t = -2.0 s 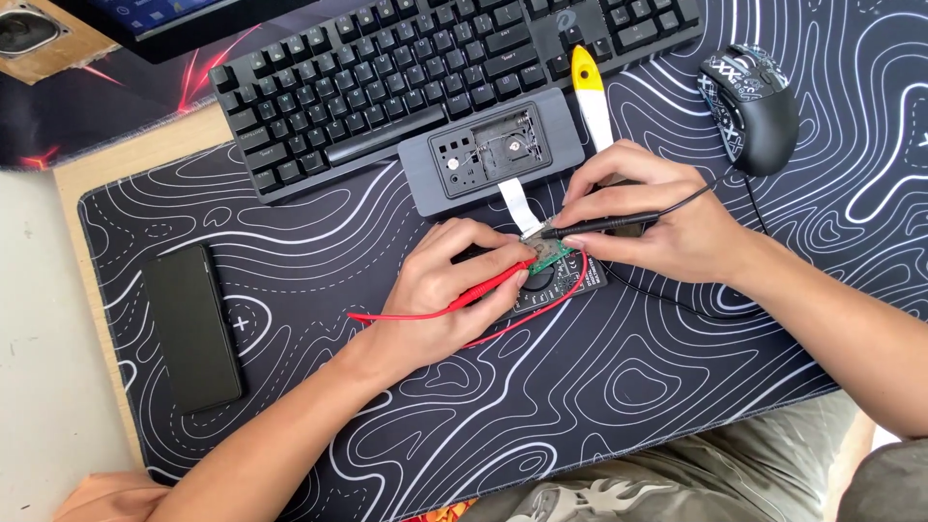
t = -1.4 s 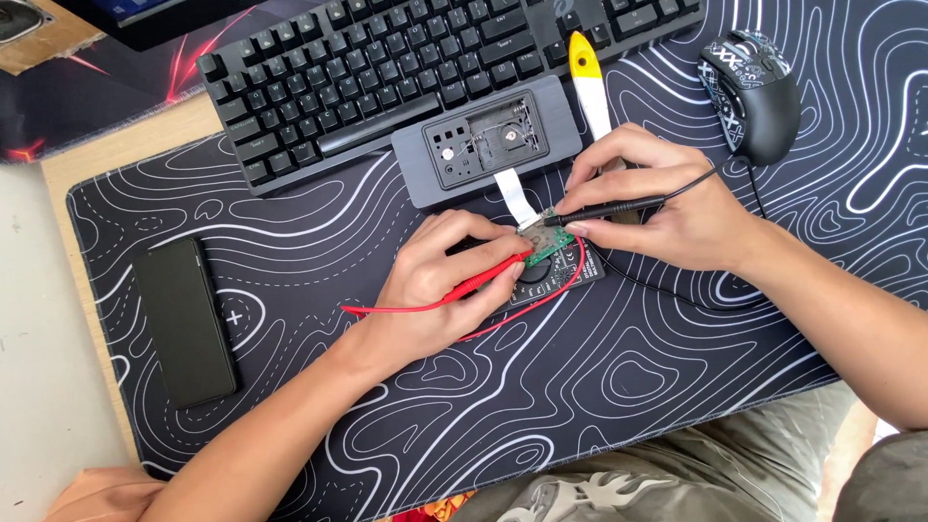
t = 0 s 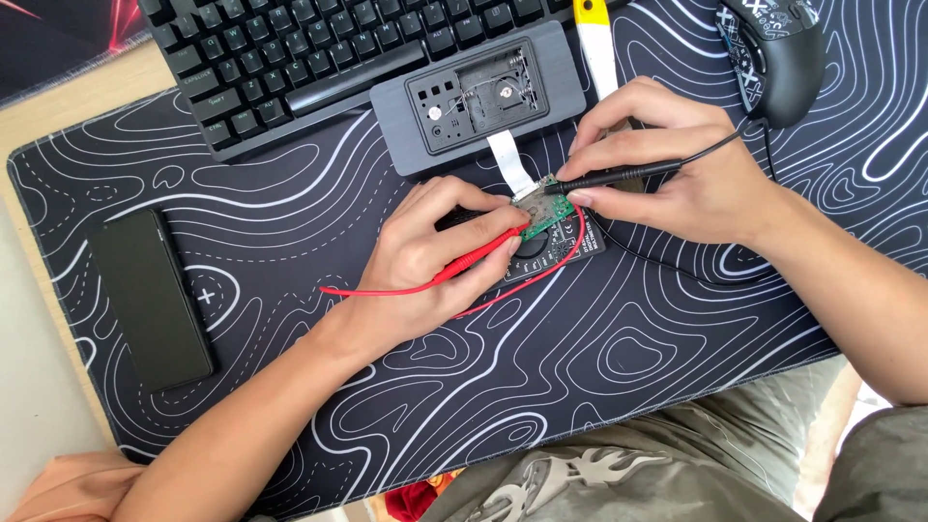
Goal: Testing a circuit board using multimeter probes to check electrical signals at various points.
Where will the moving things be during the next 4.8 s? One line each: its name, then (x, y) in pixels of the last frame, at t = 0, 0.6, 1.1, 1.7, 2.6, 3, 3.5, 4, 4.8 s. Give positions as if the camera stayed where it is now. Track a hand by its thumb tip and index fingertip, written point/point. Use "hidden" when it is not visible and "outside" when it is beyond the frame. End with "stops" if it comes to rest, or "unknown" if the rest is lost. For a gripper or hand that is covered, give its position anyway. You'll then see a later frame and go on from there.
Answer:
black multimeter probe: (613, 175) (621, 171) (633, 166) (632, 165) (632, 165) (632, 167) (623, 181) (621, 196) (633, 190)
right hand: (573, 198)/(562, 177) (580, 191)/(570, 173) (588, 190)/(580, 167) (586, 192)/(578, 167) (588, 191)/(577, 170) (591, 193)/(578, 173) (583, 204)/(567, 186) (571, 211)/(558, 191) (581, 207)/(567, 185)

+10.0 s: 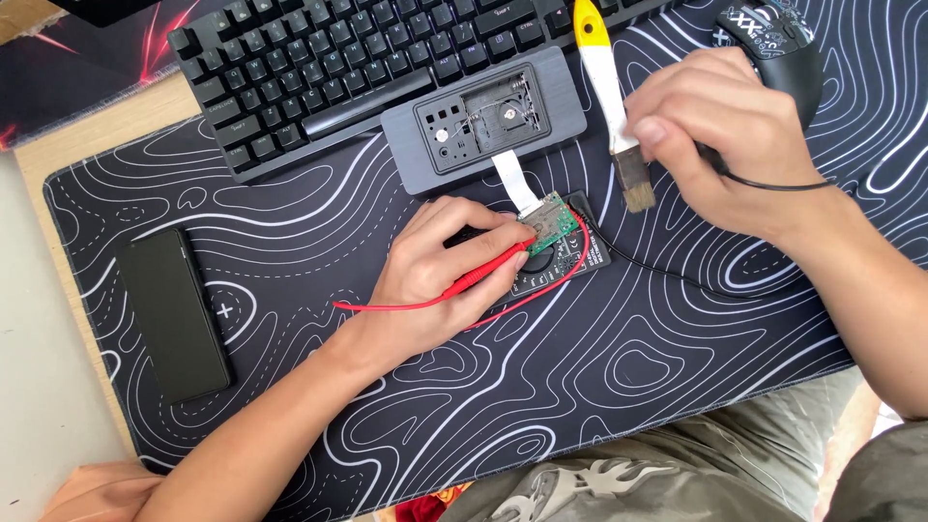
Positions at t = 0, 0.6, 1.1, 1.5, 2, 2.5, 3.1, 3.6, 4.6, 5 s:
black multimeter probe: (703, 152) (641, 172) (627, 179) (622, 179) (642, 189) (636, 190) (620, 192) (631, 179) (633, 202) (632, 202)
right hand: (644, 118)/(638, 148) (607, 143)/(669, 163) (594, 145)/(661, 170) (583, 145)/(654, 166) (601, 143)/(612, 124) (597, 147)/(595, 111) (591, 150)/(591, 101) (585, 160)/(589, 80) (579, 224)/(576, 204) (582, 222)/(569, 204)

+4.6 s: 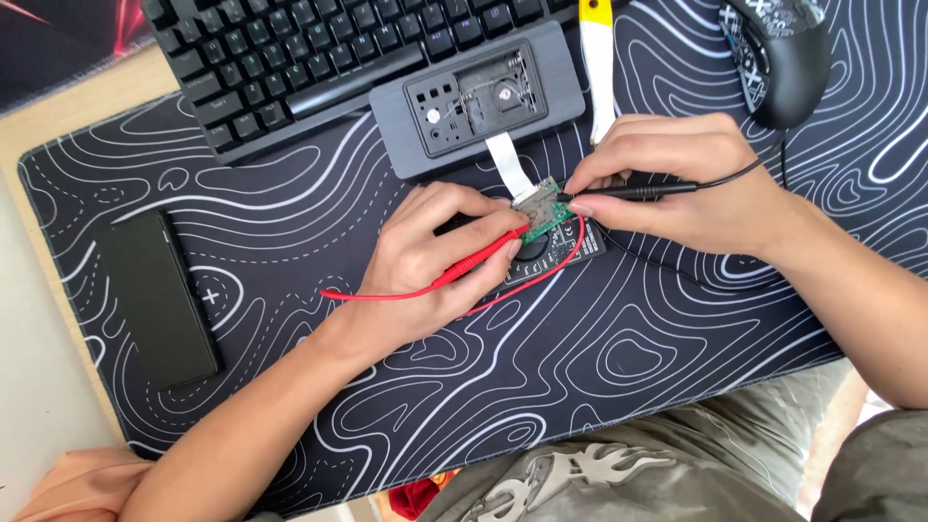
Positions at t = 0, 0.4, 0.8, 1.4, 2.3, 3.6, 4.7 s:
black multimeter probe: (629, 191) (628, 191) (631, 197) (628, 193) (628, 193) (628, 212) (626, 209)

